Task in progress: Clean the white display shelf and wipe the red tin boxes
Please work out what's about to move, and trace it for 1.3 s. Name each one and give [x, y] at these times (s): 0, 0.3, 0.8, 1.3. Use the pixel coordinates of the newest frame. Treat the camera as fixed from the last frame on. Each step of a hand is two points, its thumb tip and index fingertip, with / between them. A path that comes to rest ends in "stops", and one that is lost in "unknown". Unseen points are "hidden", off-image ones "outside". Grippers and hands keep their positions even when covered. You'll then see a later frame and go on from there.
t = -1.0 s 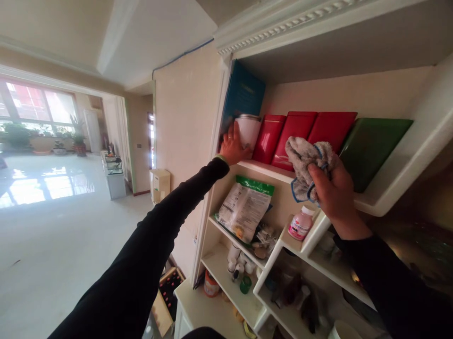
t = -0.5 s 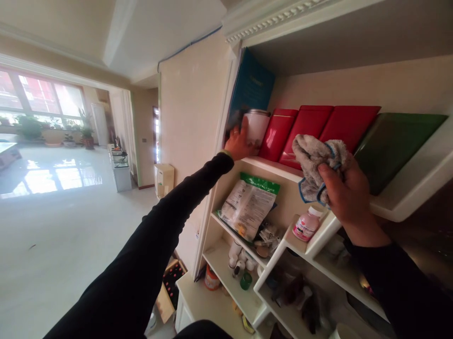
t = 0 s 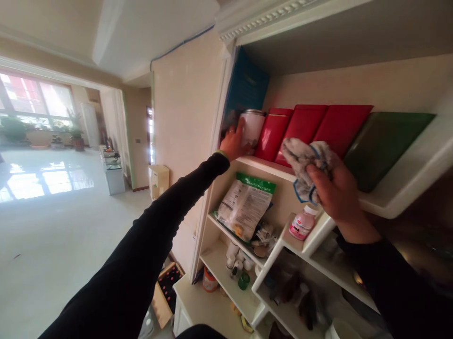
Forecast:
gray cleaning cloth with blue trim: [307, 166] [303, 167] [254, 123] hidden

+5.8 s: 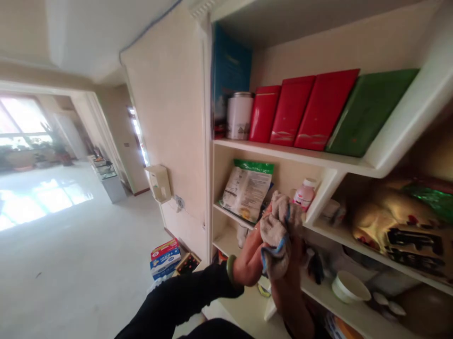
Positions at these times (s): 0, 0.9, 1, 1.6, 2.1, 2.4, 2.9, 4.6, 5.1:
gray cleaning cloth with blue trim: [276, 235] [251, 150] [241, 145] [318, 155] [257, 145] [246, 150] [225, 153] [227, 190] [207, 130]
left hand: [268, 248]/[269, 208] [226, 160]/[226, 143] [223, 160]/[226, 144] [223, 159]/[225, 141] [220, 160]/[227, 142] [218, 160]/[227, 142] [210, 138]/[222, 131] [213, 189]/[220, 181] [209, 135]/[207, 123]
right hand: [258, 261]/[287, 223] [254, 154]/[250, 156] [239, 147]/[236, 152] [308, 171]/[317, 143] [254, 157]/[252, 145] [250, 160]/[243, 154] [232, 155]/[223, 159] [238, 222]/[239, 198] [288, 257]/[274, 249]

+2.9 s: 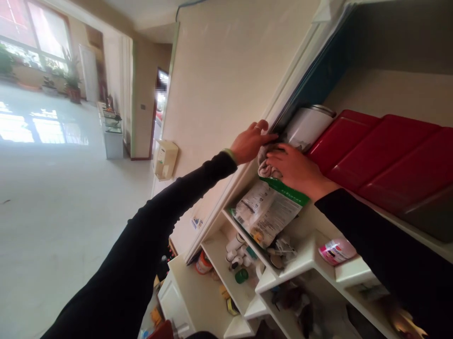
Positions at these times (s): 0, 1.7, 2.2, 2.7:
gray cleaning cloth with blue trim: [268, 163] [270, 212] [258, 129] [230, 187]
left hand: [259, 139]/[274, 137] [258, 206]/[269, 200] [259, 136]/[260, 122] [231, 196]/[229, 183]
right hand: [277, 168]/[263, 169] [275, 256]/[273, 223] [305, 310]/[282, 288] [312, 338]/[294, 316]

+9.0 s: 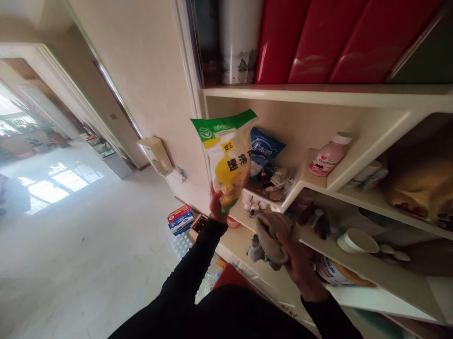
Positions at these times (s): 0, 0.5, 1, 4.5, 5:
gray cleaning cloth with blue trim: hidden hidden [242, 241] hidden [306, 258]
green and yellow soybean powder bag: [226, 158] [219, 176] [210, 196] outside [295, 101]

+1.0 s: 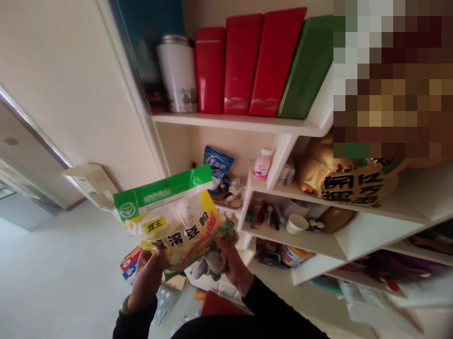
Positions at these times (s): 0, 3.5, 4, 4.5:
gray cleaning cloth with blue trim: [214, 259] hidden [267, 253] [277, 271]
green and yellow soybean powder bag: [173, 221] [218, 19] [231, 130] [239, 199]
left hand: [165, 248]/[161, 237] [182, 44]/[189, 47] unknown

